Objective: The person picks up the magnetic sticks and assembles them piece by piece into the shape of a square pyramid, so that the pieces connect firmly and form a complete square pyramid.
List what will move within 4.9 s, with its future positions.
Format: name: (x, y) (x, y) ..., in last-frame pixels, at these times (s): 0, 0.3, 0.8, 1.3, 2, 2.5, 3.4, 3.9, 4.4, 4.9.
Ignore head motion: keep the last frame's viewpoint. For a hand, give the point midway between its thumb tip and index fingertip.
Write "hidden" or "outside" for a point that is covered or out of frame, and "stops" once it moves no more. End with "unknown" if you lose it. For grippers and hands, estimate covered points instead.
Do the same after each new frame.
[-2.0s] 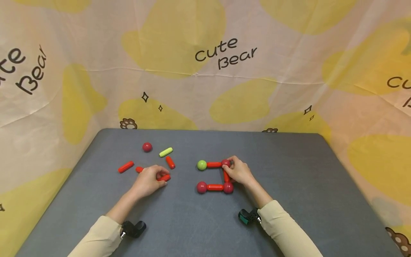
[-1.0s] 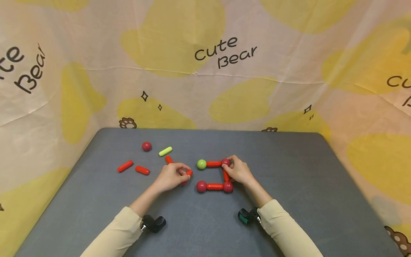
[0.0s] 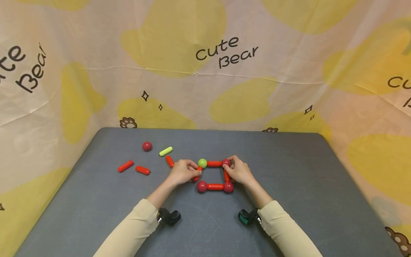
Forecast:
red magnetic stick: (170, 162) (170, 162) (170, 162) (170, 162) (170, 162) (170, 162) (176, 163) (178, 163) (182, 162) (190, 163)
left hand: (197, 171) (199, 171) (200, 172) (200, 172) (187, 161) (173, 156) (175, 164) (176, 164) (182, 163) (189, 165)

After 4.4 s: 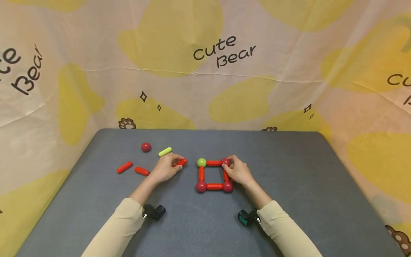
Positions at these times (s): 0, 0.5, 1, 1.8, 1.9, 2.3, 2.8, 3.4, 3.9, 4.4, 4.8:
red magnetic stick: (202, 174) (202, 174) (202, 174) (202, 174) (202, 174) (202, 174) (202, 174) (202, 173) (203, 177) (206, 181) (207, 183)
red magnetic stick: (181, 163) (188, 163) (197, 173) (201, 179) (201, 179) (201, 179) (201, 179) (202, 180) (208, 182) (216, 183) (219, 183)
left hand: (180, 164) (188, 166) (196, 176) (200, 181) (199, 182) (194, 175) (197, 162) (200, 163) (197, 166) (196, 173) (195, 178)
right hand: (223, 163) (223, 163) (223, 163) (223, 163) (223, 162) (227, 164) (226, 175) (224, 179) (226, 174) (226, 169) (225, 166)

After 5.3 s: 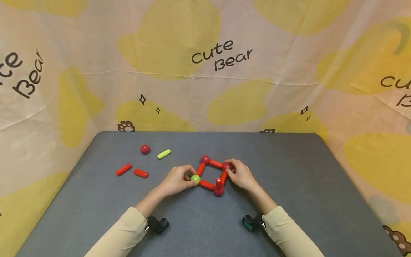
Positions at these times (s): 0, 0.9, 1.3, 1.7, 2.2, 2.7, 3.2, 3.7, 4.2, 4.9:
red magnetic stick: (141, 173) (141, 173) (142, 174) (142, 173) (144, 174) (149, 171) (165, 167) (185, 169) (194, 171) (194, 172)
left hand: (194, 181) (146, 166) (142, 170) (144, 173) (145, 175) (151, 173) (166, 169) (185, 170) (194, 173) (193, 175)

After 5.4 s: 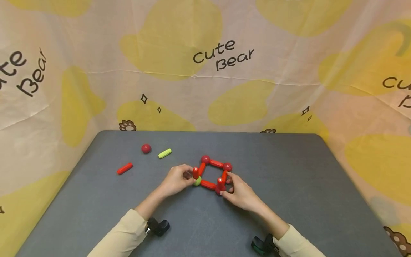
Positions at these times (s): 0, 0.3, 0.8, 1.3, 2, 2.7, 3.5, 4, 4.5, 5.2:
red magnetic stick: (208, 185) (211, 184) (216, 183) (217, 181) (221, 179) stops
red magnetic stick: (220, 183) (224, 181) (229, 174) (228, 172) (227, 165) stops
red magnetic stick: (195, 173) (197, 175) (203, 181) (205, 181) (213, 184) stops
light green magnetic stick: (165, 153) (165, 153) (165, 153) (165, 153) (165, 153) (165, 153) (165, 154) (169, 156) (178, 157) (192, 172)
left hand: (193, 179) (195, 182) (200, 187) (192, 167) (191, 177) (174, 154) (165, 152) (169, 154) (177, 157) (191, 172)
right hand: (222, 183) (221, 179) (223, 175) (223, 174) (224, 171) stops

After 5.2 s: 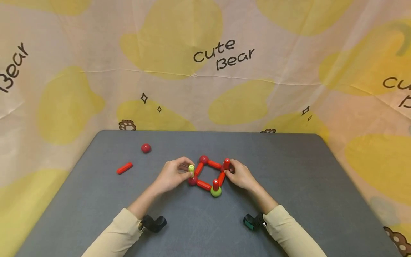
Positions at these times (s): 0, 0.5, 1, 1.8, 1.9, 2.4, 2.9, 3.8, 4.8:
red magnetic stick: (222, 178) (222, 178) (222, 177) (222, 172) (222, 172) (222, 172) (221, 171) (219, 166) (219, 165)
red magnetic stick: (227, 163) (227, 163) (226, 163) (222, 157) (222, 157) (222, 157) (220, 155) (212, 153) (211, 152)
red magnetic stick: (216, 185) (216, 185) (218, 184) (226, 180) (226, 180) (226, 180) (227, 177) (230, 166) (230, 166)
light green magnetic stick: (191, 171) (193, 172) (193, 174) (199, 181) (199, 180) (199, 180) (201, 183) (215, 184) (215, 183)
left hand: (190, 171) (192, 173) (191, 182) (192, 182) (191, 176) (194, 163) (194, 165) (194, 175) (148, 158)
right hand: (223, 170) (223, 170) (222, 168) (223, 166) (225, 169) (223, 181) (222, 178) (226, 172) (225, 171)

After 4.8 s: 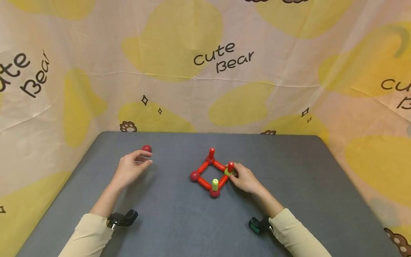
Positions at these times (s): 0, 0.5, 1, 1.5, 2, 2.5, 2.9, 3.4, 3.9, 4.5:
red magnetic stick: (211, 153) (211, 153) (211, 153) (211, 153) (211, 153) (211, 153) (211, 153) (211, 153) (210, 154) (202, 155)
red magnetic stick: (231, 167) (231, 167) (231, 167) (231, 167) (231, 167) (231, 167) (231, 167) (231, 167) (230, 165) (225, 159)
red magnetic stick: (126, 169) (126, 169) (126, 168) (128, 169) (145, 165) (168, 164) (185, 167) (195, 168) (195, 170) (195, 176)
left hand: (149, 160) (127, 159) (125, 167) (127, 169) (143, 165) (167, 166) (184, 168) (194, 169) (195, 173) (194, 182)
right hand: (225, 172) (225, 173) (225, 173) (225, 173) (225, 172) (224, 172) (225, 172) (225, 172) (224, 171) (221, 165)

